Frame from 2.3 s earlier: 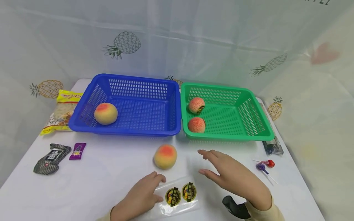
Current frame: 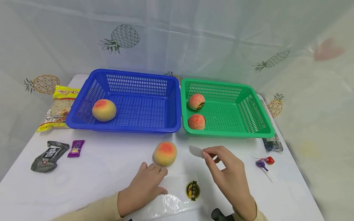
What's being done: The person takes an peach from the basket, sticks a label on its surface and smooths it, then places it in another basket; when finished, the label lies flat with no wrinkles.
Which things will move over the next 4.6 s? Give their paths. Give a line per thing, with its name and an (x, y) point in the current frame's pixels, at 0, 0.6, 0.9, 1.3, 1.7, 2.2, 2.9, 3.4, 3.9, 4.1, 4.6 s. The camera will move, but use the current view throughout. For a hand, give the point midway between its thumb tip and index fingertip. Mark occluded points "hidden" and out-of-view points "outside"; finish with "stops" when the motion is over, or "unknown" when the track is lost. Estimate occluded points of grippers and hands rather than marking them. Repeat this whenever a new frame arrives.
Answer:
yellow-red peach: (165, 154) (167, 153) (169, 155) (171, 156) (172, 159) (174, 167) (172, 157) (178, 164) (176, 168) (177, 167) (190, 128)
round black-and-gold label: (196, 152) (192, 152) (191, 151) (184, 154) (186, 158) (184, 162) (178, 157) (187, 165) (184, 170) (184, 167) (199, 127)
left hand: (165, 188) (171, 149) (175, 152) (177, 154) (176, 153) (176, 155) (172, 146) (182, 164) (182, 166) (181, 162) (194, 128)
right hand: (205, 156) (200, 160) (196, 159) (188, 164) (180, 163) (176, 180) unknown

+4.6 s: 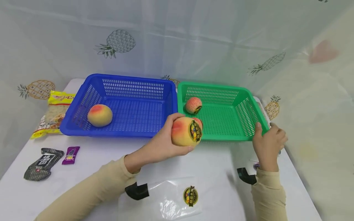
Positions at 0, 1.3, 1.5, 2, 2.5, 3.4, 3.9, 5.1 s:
yellow-red peach: (186, 132) (214, 127) stops
yellow-red peach: (100, 115) (100, 115) (100, 115) (100, 115) (100, 115) (95, 117) (98, 117) (165, 158)
left hand: (190, 132) (220, 125) (211, 116) (81, 120) (78, 125) stops
right hand: (265, 124) (268, 124) (268, 124) (266, 125) (261, 112) (93, 112) (94, 115) (168, 159)

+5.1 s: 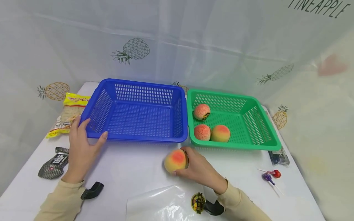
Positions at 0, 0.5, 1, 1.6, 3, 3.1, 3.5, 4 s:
glossy white label backing sheet: (165, 204) (165, 204) (165, 204) (176, 209) (181, 187) (182, 186) (176, 201) (183, 210)
round black-and-gold label: (199, 203) (199, 203) (199, 203) (200, 205) (198, 160) (200, 158) (221, 160) (212, 162)
left hand: (94, 128) (94, 131) (185, 196) (191, 203) (195, 173) (194, 172) (186, 186) (192, 205)
right hand: (178, 164) (176, 161) (182, 162) (217, 160) (204, 172) (207, 173) (234, 169) (225, 169)

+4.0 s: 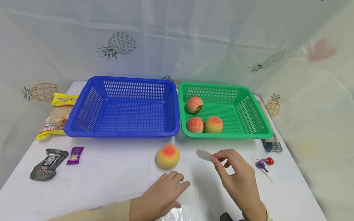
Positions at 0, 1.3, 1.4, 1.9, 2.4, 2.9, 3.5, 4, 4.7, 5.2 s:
yellow-red peach: (168, 157) (171, 157) (172, 157) (173, 162) (176, 168) (171, 152) (177, 161) (180, 159) (211, 98) (216, 103)
round black-and-gold label: (204, 155) (187, 152) (186, 153) (185, 157) (188, 159) (182, 151) (186, 163) (188, 159) (218, 102) (221, 107)
left hand: (186, 198) (177, 160) (178, 162) (175, 162) (173, 160) (175, 149) (182, 159) (185, 154) (217, 100) (220, 103)
right hand: (215, 161) (192, 156) (190, 158) (180, 171) (183, 182) (194, 163) (185, 156) (198, 152) (272, 125) (272, 124)

